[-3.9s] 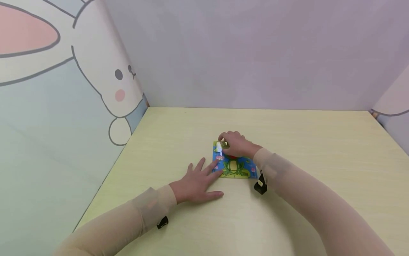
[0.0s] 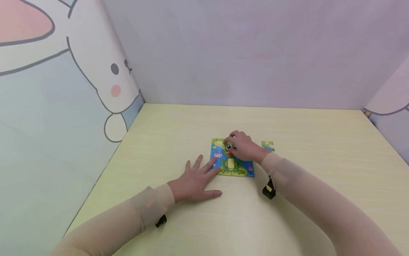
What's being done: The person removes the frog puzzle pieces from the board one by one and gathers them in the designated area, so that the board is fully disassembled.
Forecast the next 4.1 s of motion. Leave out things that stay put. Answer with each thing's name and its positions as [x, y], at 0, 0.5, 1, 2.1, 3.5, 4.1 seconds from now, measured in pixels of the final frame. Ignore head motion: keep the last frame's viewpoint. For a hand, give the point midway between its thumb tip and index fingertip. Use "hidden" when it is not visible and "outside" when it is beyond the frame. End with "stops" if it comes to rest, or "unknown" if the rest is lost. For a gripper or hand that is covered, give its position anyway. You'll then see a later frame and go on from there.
frog eyes puzzle piece: [229, 145] [229, 145] [230, 145] [231, 145] [232, 144] [245, 138]
right hand: [226, 148] [225, 148] [225, 147] [230, 142] [231, 144] [245, 134]

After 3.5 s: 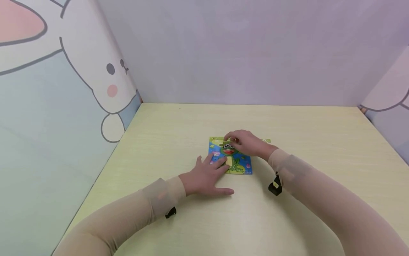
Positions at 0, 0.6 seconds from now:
frog eyes puzzle piece: [229, 143] [242, 136]
right hand: [228, 143] [242, 133]

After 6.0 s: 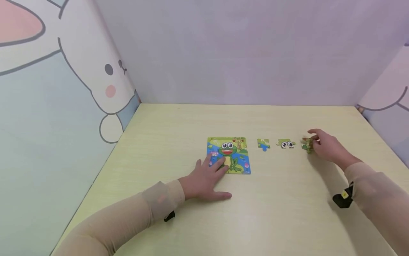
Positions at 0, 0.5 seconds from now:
right hand: [317, 136] [308, 130]

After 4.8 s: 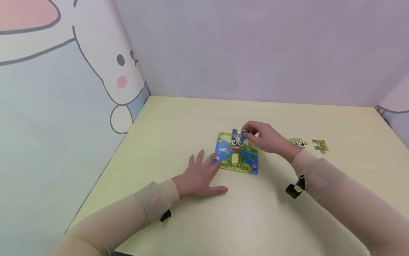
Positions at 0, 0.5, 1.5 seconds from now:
blue lotus puzzle piece: [238, 135] [273, 152] [276, 159]
right hand: [244, 135] [278, 150] [274, 149]

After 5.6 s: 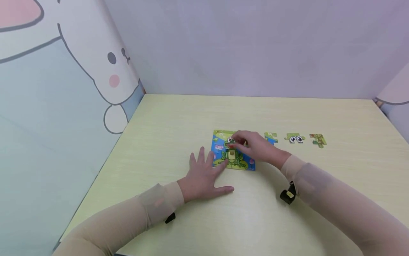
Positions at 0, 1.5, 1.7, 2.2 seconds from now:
frog mouth puzzle piece: [233, 146] [233, 141] [243, 134] [260, 138]
right hand: [233, 145] [235, 142] [241, 136] [265, 137]

